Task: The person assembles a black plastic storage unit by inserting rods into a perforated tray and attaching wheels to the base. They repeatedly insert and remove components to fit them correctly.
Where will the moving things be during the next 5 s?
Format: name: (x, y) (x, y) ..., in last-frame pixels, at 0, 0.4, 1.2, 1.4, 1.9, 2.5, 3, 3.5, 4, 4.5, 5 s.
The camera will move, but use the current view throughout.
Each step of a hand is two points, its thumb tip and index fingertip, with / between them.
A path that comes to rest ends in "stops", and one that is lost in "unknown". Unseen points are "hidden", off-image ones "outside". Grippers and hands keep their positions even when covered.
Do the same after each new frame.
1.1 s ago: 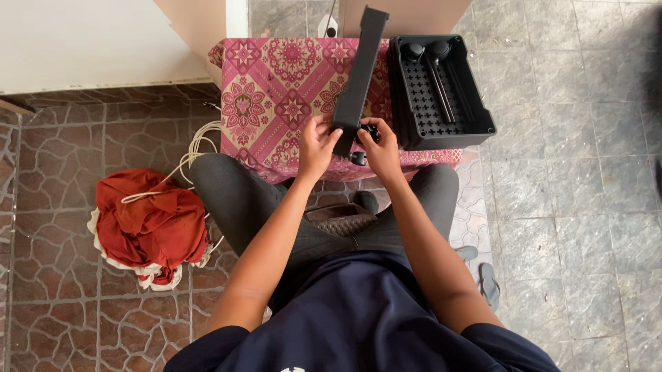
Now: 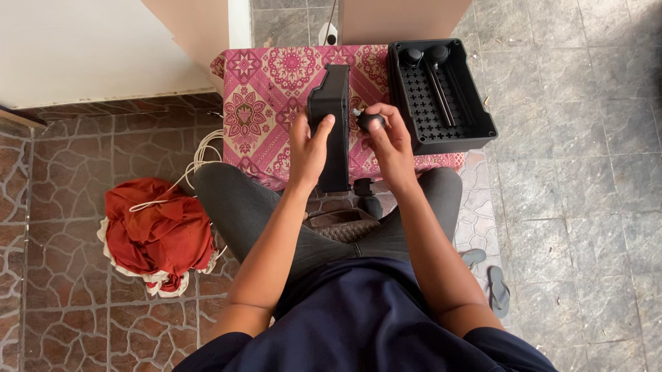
black plastic base tray: (332, 128) (330, 134) (334, 139) (335, 139) (337, 140) (340, 141) (341, 141) (340, 140) (339, 141) (338, 142) (332, 145)
black caster wheel: (370, 121) (359, 126) (369, 126) (369, 125) (362, 134) (375, 131) (376, 131) (374, 130) (372, 128) (370, 129) (364, 145)
left hand: (331, 113)/(330, 115) (325, 107)/(317, 108) (342, 115)/(339, 107) (342, 119)/(339, 109) (353, 144)/(337, 118) (361, 147)/(348, 118) (362, 146)/(350, 118) (362, 146)/(349, 119) (360, 146)/(348, 118) (359, 148)/(345, 112) (322, 125)/(329, 125)
right hand: (369, 121)/(368, 109) (344, 133)/(356, 113) (354, 129)/(361, 118) (353, 131)/(360, 120) (371, 110)/(359, 125) (347, 144)/(366, 123) (346, 142)/(366, 125) (344, 138)/(364, 123) (344, 136)/(362, 123) (344, 138)/(362, 125) (341, 155)/(356, 135)

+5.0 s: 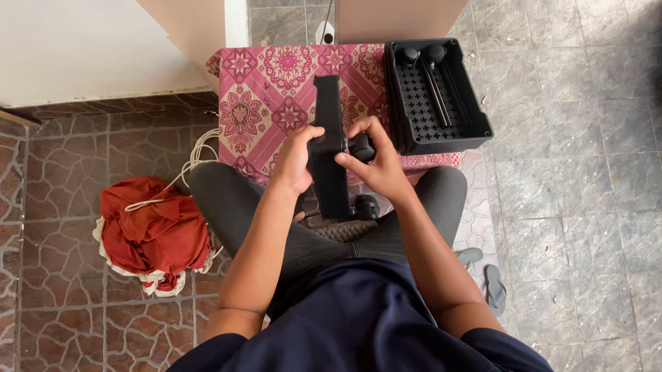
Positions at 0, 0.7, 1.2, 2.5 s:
black plastic base tray: (329, 147) (317, 110) (320, 106) (331, 90)
black caster wheel: (360, 147) (352, 140) (351, 133) (357, 171)
left hand: (319, 127)/(326, 127) (310, 122)/(315, 117) (310, 123)/(316, 116) (333, 160)/(337, 135)
right hand: (337, 157)/(352, 137) (374, 142)/(364, 125) (379, 139)/(369, 124) (331, 139)/(354, 103)

